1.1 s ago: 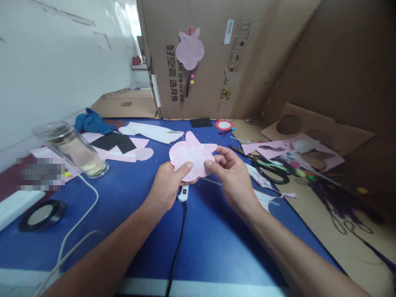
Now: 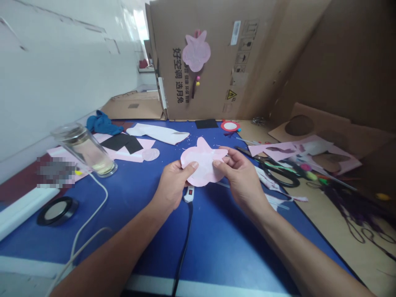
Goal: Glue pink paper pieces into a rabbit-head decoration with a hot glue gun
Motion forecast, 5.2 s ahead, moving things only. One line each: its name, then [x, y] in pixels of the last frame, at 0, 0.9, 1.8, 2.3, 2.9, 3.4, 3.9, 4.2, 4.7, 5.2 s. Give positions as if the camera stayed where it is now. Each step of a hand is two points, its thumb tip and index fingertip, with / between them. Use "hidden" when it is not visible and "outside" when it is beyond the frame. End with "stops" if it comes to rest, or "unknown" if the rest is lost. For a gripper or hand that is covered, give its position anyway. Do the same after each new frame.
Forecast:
pink rabbit-head paper cutout: [202, 163] [200, 173] [204, 178] [203, 180] [206, 178] [209, 173] [207, 163] [205, 160] [203, 156] [202, 155]
left hand: [204, 161]/[201, 161] [203, 162]/[199, 162] [208, 168]/[203, 170] [201, 160]/[195, 167] [205, 163]/[198, 172] [208, 168]/[203, 172] [206, 166]/[201, 169] [204, 163]/[199, 166] [204, 164]/[199, 165] [204, 165]/[200, 163]
right hand: [212, 160]/[218, 149] [206, 166]/[211, 151] [205, 170]/[210, 154] [206, 168]/[211, 153] [208, 167]/[214, 152] [214, 161]/[221, 150] [213, 159]/[217, 150] [213, 161]/[218, 151] [211, 162]/[214, 152] [210, 164]/[214, 152]

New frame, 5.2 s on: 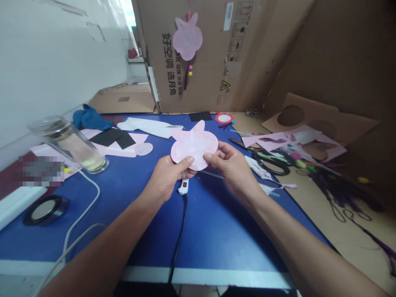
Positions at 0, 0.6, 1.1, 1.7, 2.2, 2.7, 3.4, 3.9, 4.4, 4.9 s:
pink rabbit-head paper cutout: [194, 147] [194, 147] [193, 146] [191, 146] [168, 135] [189, 145] [193, 150] [194, 151] [201, 162] [196, 169]
left hand: [197, 157]/[194, 155] [197, 156]/[194, 157] [197, 157]/[194, 160] [196, 153]/[191, 152] [175, 142]/[170, 141] [191, 153]/[187, 152] [193, 155]/[190, 158] [190, 150]/[187, 157] [197, 159]/[189, 168] [195, 156]/[192, 158]
right hand: [202, 155]/[207, 144] [199, 158]/[203, 147] [199, 157]/[203, 148] [197, 159]/[200, 149] [194, 162]/[192, 157] [193, 163]/[198, 150] [196, 160]/[200, 151] [197, 160]/[202, 148] [207, 150]/[213, 141] [199, 160]/[205, 145]

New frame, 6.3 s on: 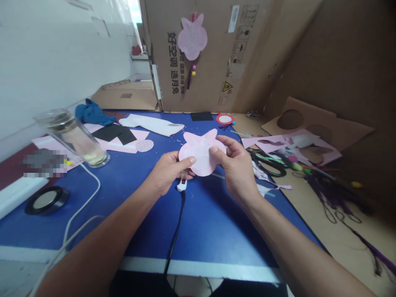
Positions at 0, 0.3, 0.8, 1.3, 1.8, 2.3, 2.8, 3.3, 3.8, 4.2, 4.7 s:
pink rabbit-head paper cutout: [201, 153] [200, 154] [194, 146] [195, 144] [194, 143] [194, 146] [193, 145] [192, 145] [190, 145] [183, 140] [160, 126]
white hot glue gun: [182, 185] [182, 185] [182, 185] [182, 185] [182, 185] [182, 185] [182, 185] [182, 185] [182, 185] [182, 185] [182, 171]
left hand: [200, 159]/[196, 162] [201, 161]/[197, 160] [195, 153]/[192, 155] [197, 155]/[194, 157] [194, 151]/[190, 154] [195, 152]/[192, 155] [195, 152]/[193, 154] [193, 151]/[192, 153] [194, 150]/[191, 152] [188, 145]/[183, 150] [166, 132]/[161, 134]
right hand: [210, 146]/[216, 138] [209, 147]/[216, 139] [197, 158]/[201, 149] [197, 159]/[202, 149] [199, 156]/[205, 146] [199, 155]/[203, 147] [198, 155]/[203, 148] [200, 154]/[205, 147] [196, 158]/[201, 150] [195, 157]/[195, 156] [186, 180]/[184, 178]

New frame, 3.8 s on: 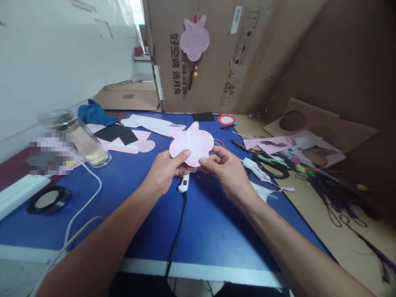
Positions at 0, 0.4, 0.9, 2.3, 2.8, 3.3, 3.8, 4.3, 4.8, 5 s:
pink rabbit-head paper cutout: [192, 146] [185, 141] [162, 127] [172, 133] [177, 134] [183, 138] [185, 140] stops
white hot glue gun: [184, 181] [184, 181] [184, 172] [174, 172] [175, 178] stops
yellow pom-pom: [361, 187] [361, 187] [361, 187] [361, 187] [361, 187] hidden hidden hidden hidden [330, 180]
left hand: [196, 151]/[193, 153] [190, 146]/[185, 151] [168, 133]/[163, 134] [177, 138]/[173, 141] [182, 142]/[177, 141] [187, 146]/[184, 146] [189, 149]/[186, 148] [190, 150]/[185, 151] stops
right hand: [198, 159]/[203, 151] [197, 158]/[197, 157] [188, 181]/[185, 179] [174, 191]/[168, 180] [269, 182]/[257, 172] [353, 185]/[342, 184] [368, 191]/[347, 187] unknown

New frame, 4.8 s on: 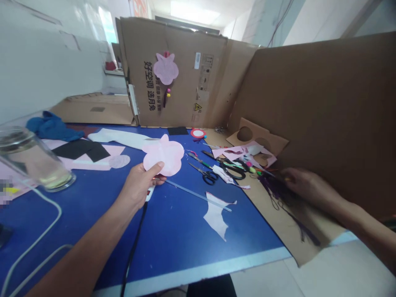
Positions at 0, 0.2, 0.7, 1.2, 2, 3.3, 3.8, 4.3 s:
pink rabbit-head paper cutout: [163, 157] [162, 156] [163, 157] [163, 156] [165, 157] [174, 166] stops
yellow pom-pom: hidden [271, 177] [241, 184] [259, 172] hidden hidden hidden hidden
dark purple ribbon strip: hidden hidden hidden hidden [278, 161] [233, 154] [201, 139] [199, 141]
left hand: [167, 163]/[163, 166] [167, 163]/[164, 164] [168, 164]/[163, 164] [168, 164]/[164, 163] [170, 165]/[165, 166] [176, 172]/[172, 176] [175, 173]/[172, 179] [175, 173]/[171, 181]

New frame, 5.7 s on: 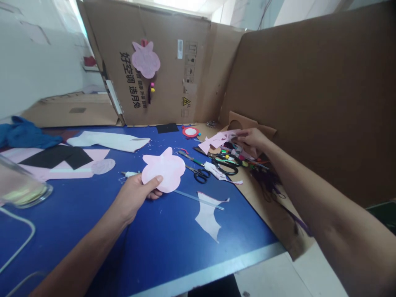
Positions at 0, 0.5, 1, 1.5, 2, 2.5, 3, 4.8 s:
pink rabbit-head paper cutout: [163, 171] [166, 173] [168, 174] [166, 172] [166, 172] [167, 172] [166, 171] [138, 152]
thin red string: hidden hidden hidden hidden hidden [254, 158] [254, 144] [250, 146]
left hand: [167, 178]/[162, 181] [170, 180]/[165, 184] [170, 181]/[165, 185] [170, 180]/[165, 184] [170, 180]/[164, 184] [171, 181]/[166, 182] [170, 180]/[165, 182] [144, 161]/[141, 162]
right hand: [237, 142]/[234, 138] [234, 148]/[235, 147] [240, 143]/[243, 143] [251, 148]/[251, 146] [249, 138]/[243, 128] [258, 161]/[257, 160] [260, 139]/[258, 141] [255, 141]/[251, 140]

